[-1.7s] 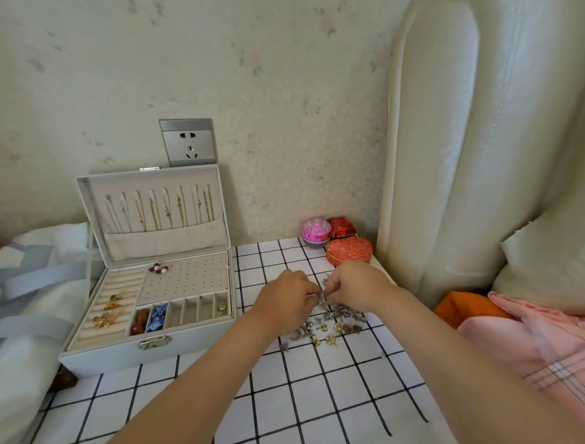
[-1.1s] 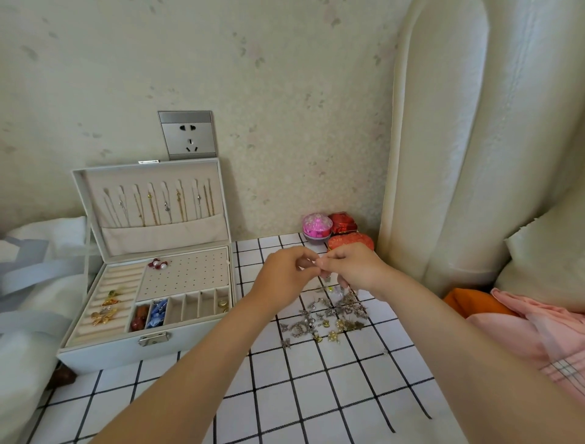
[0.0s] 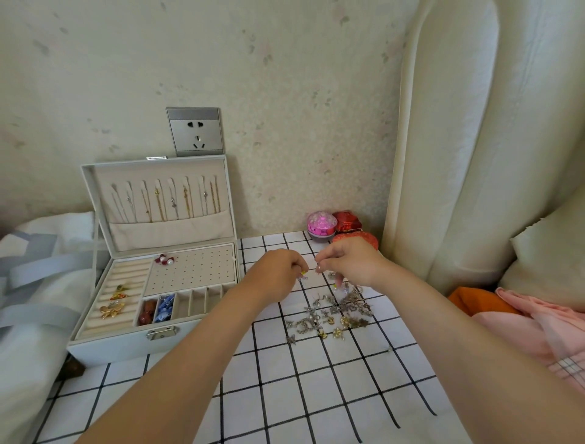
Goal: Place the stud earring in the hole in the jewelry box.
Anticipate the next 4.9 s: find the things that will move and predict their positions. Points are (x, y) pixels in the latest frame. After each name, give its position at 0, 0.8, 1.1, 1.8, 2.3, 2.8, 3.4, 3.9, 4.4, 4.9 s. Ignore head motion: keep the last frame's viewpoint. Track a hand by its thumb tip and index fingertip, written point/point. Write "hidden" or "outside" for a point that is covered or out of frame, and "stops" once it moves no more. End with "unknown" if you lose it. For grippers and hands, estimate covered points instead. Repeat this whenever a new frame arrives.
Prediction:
small gold earring: (304, 274) (187, 280) (191, 285) (201, 290) (208, 297) hidden hidden hidden hidden hidden
small metal earring: (317, 269) (220, 281) (225, 295) hidden hidden hidden hidden hidden hidden hidden
gold stud earring: hidden hidden hidden hidden hidden hidden hidden (328, 292) (328, 290) (310, 274)
left hand: (297, 264)/(307, 268) (190, 284)/(192, 280) (192, 285)/(192, 281) (196, 284)/(203, 280) (203, 309)/(211, 289) (225, 289)/(229, 272) (326, 279)/(333, 273) (323, 282)/(333, 283) (322, 285)/(325, 288) (310, 262)/(310, 264)
right hand: (320, 264)/(317, 261) (223, 281)/(216, 282) (229, 293)/(220, 291) (209, 295)/(206, 292) (217, 296)/(208, 302) (253, 276)/(246, 278) (358, 275)/(346, 271) (352, 282)/(342, 277) (347, 287)/(340, 286) (331, 284)/(326, 283)

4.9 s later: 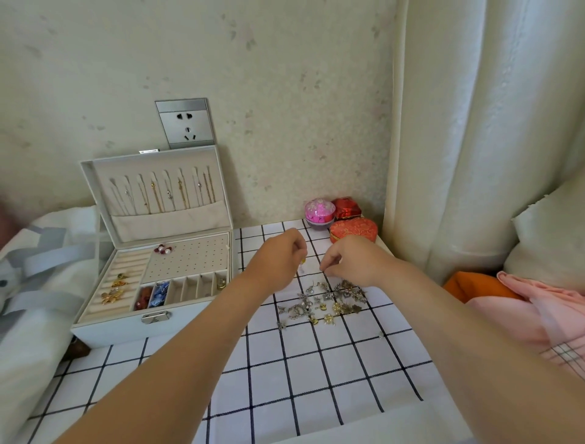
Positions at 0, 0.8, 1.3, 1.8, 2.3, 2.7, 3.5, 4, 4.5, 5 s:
gold stud earring: (303, 261) (260, 244) (181, 259) (186, 262) (191, 274) (198, 274) (210, 274) hidden hidden hidden
left hand: (302, 249)/(303, 251) (260, 238)/(262, 246) (182, 265)/(185, 257) (188, 259)/(189, 252) (188, 280)/(197, 270) (191, 289)/(203, 276) (202, 282)/(206, 266) (293, 259)/(297, 250) (317, 268)/(322, 254) (324, 264)/(326, 254)
right hand: (325, 271)/(320, 270) (267, 253)/(267, 254) (214, 270)/(212, 273) (187, 273)/(182, 268) (201, 280)/(190, 282) (199, 264)/(189, 265) (210, 274)/(208, 276) (331, 258)/(317, 247) (341, 262)/(329, 260) (328, 263)/(326, 266)

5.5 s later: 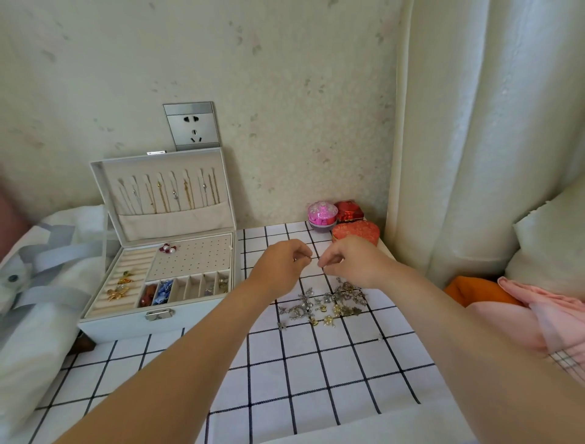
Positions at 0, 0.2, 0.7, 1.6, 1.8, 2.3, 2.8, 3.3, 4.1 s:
silver earring: (310, 259) (303, 265) (309, 293) (297, 288) (298, 286) (301, 286) (315, 278) (276, 246) (169, 270)
silver earring: hidden hidden hidden hidden hidden hidden (333, 300) (286, 258) (185, 288)
left hand: (307, 256)/(310, 252) (299, 261)/(306, 260) (303, 291)/(311, 296) (293, 285)/(296, 290) (294, 284)/(297, 289) (298, 283)/(300, 287) (312, 275)/(318, 277) (275, 247)/(282, 236) (168, 270)/(172, 268)
right hand: (324, 269)/(317, 266) (324, 274)/(310, 275) (330, 285)/(317, 288) (320, 286)/(315, 286) (325, 278)/(319, 278) (339, 277)/(328, 276) (334, 302)/(327, 296) (289, 252)/(287, 260) (184, 284)/(185, 292)

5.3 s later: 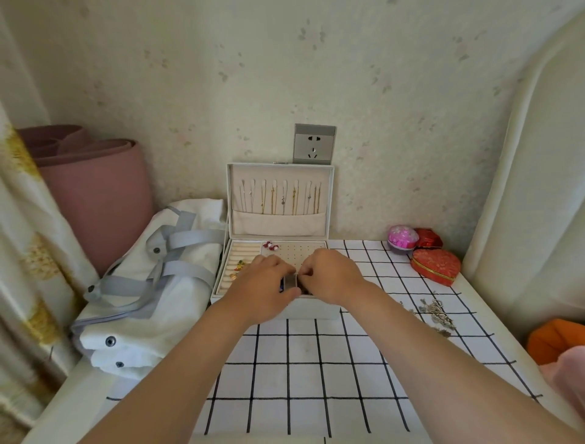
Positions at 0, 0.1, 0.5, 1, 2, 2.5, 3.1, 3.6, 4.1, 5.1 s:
thin metal ring: hidden hidden hidden (384, 327) (379, 308) (367, 306) (240, 258) (224, 266) (215, 255) (221, 252)
silver ring: hidden hidden hidden hidden hidden (376, 323) (273, 257) (247, 247) (238, 252) (241, 254)
left hand: (300, 286)/(297, 266) (300, 286)/(298, 271) (323, 277)/(321, 262) (383, 330)/(392, 321) (373, 301)/(382, 297) (362, 298)/(373, 294) (238, 254)/(244, 250) (221, 262)/(228, 259) (211, 247)/(218, 243) (218, 246)/(224, 245)
right hand: (307, 276)/(304, 289) (308, 278)/(310, 292) (340, 275)/(333, 274) (394, 332)/(385, 320) (386, 332)/(380, 315) (379, 328)/(379, 319) (273, 259)/(267, 254) (246, 246)/(245, 242) (239, 251)/(237, 250) (252, 250)/(238, 249)

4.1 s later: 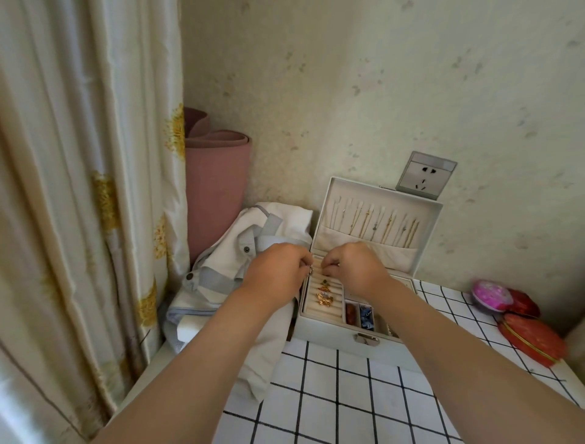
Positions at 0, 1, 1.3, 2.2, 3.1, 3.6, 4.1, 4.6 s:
thin metal ring: (309, 270) (315, 269) (324, 254) (329, 265) (326, 270) (330, 270) stops
left hand: (307, 262)/(312, 258) (313, 262)/(320, 262) (322, 254)/(323, 253) (324, 284)/(320, 262) (308, 284)/(311, 275) (343, 274)/(344, 259) (462, 356)/(462, 348) (467, 412)/(484, 402)
right hand: (324, 269)/(320, 267) (339, 272)/(323, 267) (324, 261)/(323, 254) (329, 262)/(326, 261) (340, 266)/(324, 265) (355, 272)/(341, 261) (469, 349)/(453, 345) (489, 401)/(468, 379)

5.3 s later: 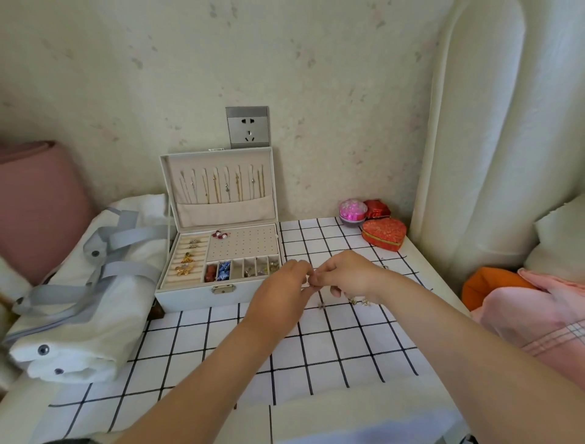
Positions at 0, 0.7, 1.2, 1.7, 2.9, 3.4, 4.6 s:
small silver ring: (310, 277) (305, 272) (287, 265) (218, 241) (195, 241) (194, 238) (209, 251)
silver ornament ring: (322, 307) (322, 307) (318, 299) (247, 238) (212, 238) (212, 240) hidden
left hand: (317, 283)/(313, 274) (305, 274)/(309, 267) (286, 269)/(291, 261) (216, 243)/(222, 237) (192, 241)/(195, 238) (192, 235)/(192, 237) (204, 258)/(208, 249)
right hand: (310, 280)/(312, 285) (325, 300)/(314, 295) (314, 295)/(314, 297) (247, 243)/(242, 234) (216, 236)/(211, 239) (220, 236)/(209, 238) (212, 250)/(210, 254)

